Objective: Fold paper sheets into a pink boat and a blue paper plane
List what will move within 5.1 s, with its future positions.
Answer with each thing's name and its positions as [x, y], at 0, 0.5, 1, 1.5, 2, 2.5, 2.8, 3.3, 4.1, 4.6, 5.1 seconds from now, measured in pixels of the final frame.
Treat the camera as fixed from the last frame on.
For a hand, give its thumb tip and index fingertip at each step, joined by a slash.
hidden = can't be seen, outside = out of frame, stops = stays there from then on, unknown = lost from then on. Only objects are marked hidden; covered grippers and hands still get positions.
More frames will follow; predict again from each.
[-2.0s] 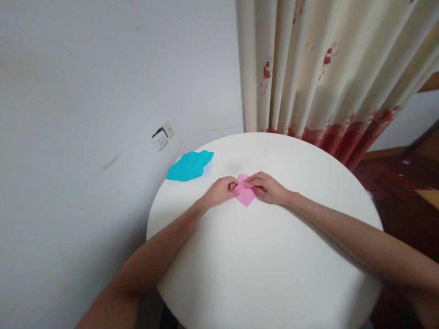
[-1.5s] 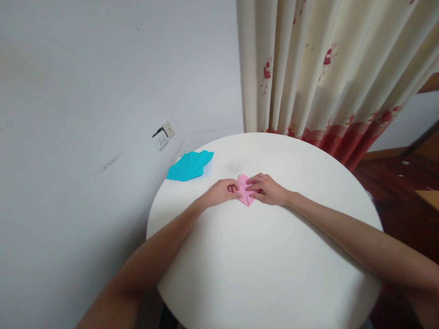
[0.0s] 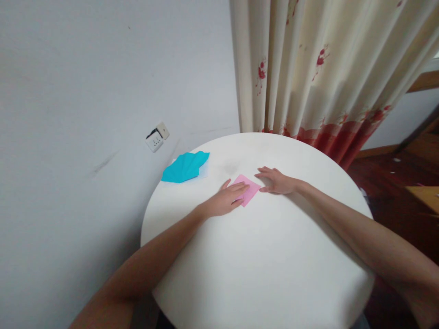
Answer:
left hand: [243, 200]/[252, 189] [250, 211]/[257, 191] [250, 207]/[260, 192] [250, 210]/[259, 192] [250, 209]/[258, 193] [250, 219]/[257, 192] unknown
right hand: [259, 191]/[255, 176] [257, 189]/[254, 176] [258, 185]/[255, 176] [256, 183]/[252, 175] [254, 186]/[252, 175] [256, 180]/[253, 173] [257, 185]/[254, 173] stops

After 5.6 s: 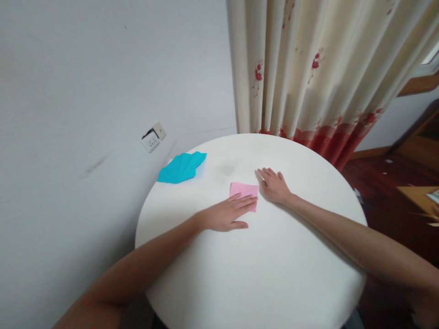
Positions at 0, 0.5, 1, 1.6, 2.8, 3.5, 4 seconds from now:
pink folded paper: [243, 196] [243, 196] [243, 191] [242, 197] [243, 183] [242, 176] [242, 184]
right hand: [263, 181]/[258, 170] [250, 189]/[249, 177] [254, 184]/[253, 178] [247, 200]/[248, 185] [250, 188]/[250, 174] [252, 179]/[250, 169] [253, 179]/[255, 180]

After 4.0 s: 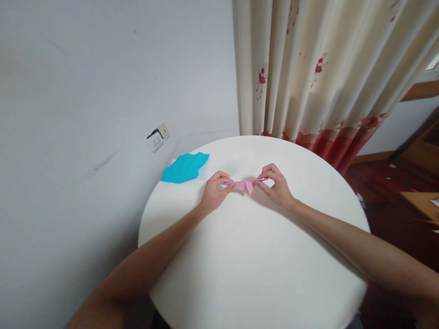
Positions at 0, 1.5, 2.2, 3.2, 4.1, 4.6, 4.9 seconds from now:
pink folded paper: [245, 186] [239, 201] [239, 203] [246, 184] [241, 200] stops
left hand: [237, 183]/[236, 185] [241, 188]/[246, 189] [233, 177]/[236, 184] [246, 192]/[241, 203] [242, 186]/[247, 188] [237, 182]/[243, 184] [239, 183]/[243, 184]
right hand: [255, 181]/[257, 181] [245, 196]/[255, 204] [244, 198]/[255, 206] [253, 183]/[258, 193] [247, 195]/[255, 205] stops

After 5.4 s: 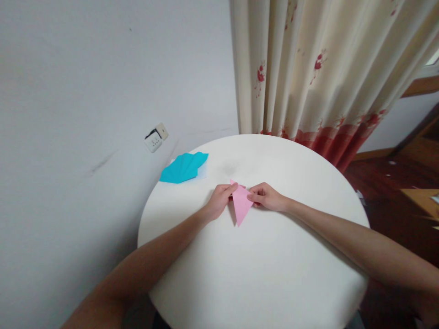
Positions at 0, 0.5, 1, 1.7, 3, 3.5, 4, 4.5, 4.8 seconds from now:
pink folded paper: [241, 203] [241, 204] [242, 195] [243, 190] [244, 190] [244, 192] [245, 194] [244, 196] [244, 192]
right hand: [246, 196]/[256, 205] [246, 198]/[255, 205] [248, 190]/[257, 199] [249, 187]/[255, 196] [249, 185]/[249, 187] [243, 195]/[250, 197] [253, 191]/[256, 196] [251, 195]/[255, 198] [252, 190]/[254, 190]

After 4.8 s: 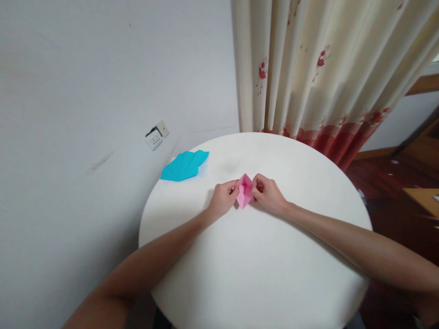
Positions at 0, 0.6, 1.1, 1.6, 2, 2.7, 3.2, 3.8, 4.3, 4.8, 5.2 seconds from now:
pink folded paper: [244, 191] [245, 183] [243, 182] [243, 190] [239, 188] [246, 188] [246, 188] [244, 191] [248, 190] [249, 188] [246, 184]
left hand: [240, 186]/[244, 191] [237, 187]/[242, 177] [244, 191]/[239, 169] [246, 190]/[237, 171] [241, 184]/[242, 183] [247, 191]/[248, 189] [244, 187]/[244, 182] [243, 188]/[236, 187] [245, 191]/[238, 186] [245, 190]/[239, 191] [242, 183]/[236, 184]
right hand: [253, 189]/[254, 189] [254, 182]/[248, 179] [250, 186]/[247, 175] [249, 189]/[245, 176] [243, 196]/[243, 185] [251, 180]/[252, 183] [249, 184]/[254, 192] [247, 187]/[256, 194] [250, 184]/[255, 192] [252, 183]/[250, 174] [253, 179]/[253, 183]

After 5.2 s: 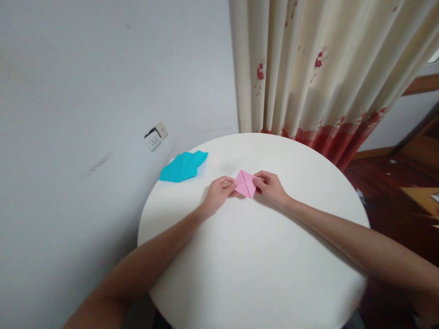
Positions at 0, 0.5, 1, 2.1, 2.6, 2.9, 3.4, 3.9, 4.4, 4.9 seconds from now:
left hand: [241, 183]/[236, 185] [242, 187]/[238, 184] [240, 183]/[240, 184] [241, 185]/[241, 183] [242, 188]/[242, 180] [237, 184]/[241, 182] [242, 188]/[241, 178] [241, 187]/[240, 178] [245, 189]/[244, 188] [245, 188]/[246, 190]
right hand: [252, 179]/[252, 183] [251, 178]/[252, 181] [251, 179]/[251, 181] [251, 179]/[246, 182] [254, 182]/[246, 181] [249, 184]/[247, 184] [248, 187]/[248, 172] [248, 187]/[246, 180] [248, 186]/[249, 187] [246, 187]/[244, 190]

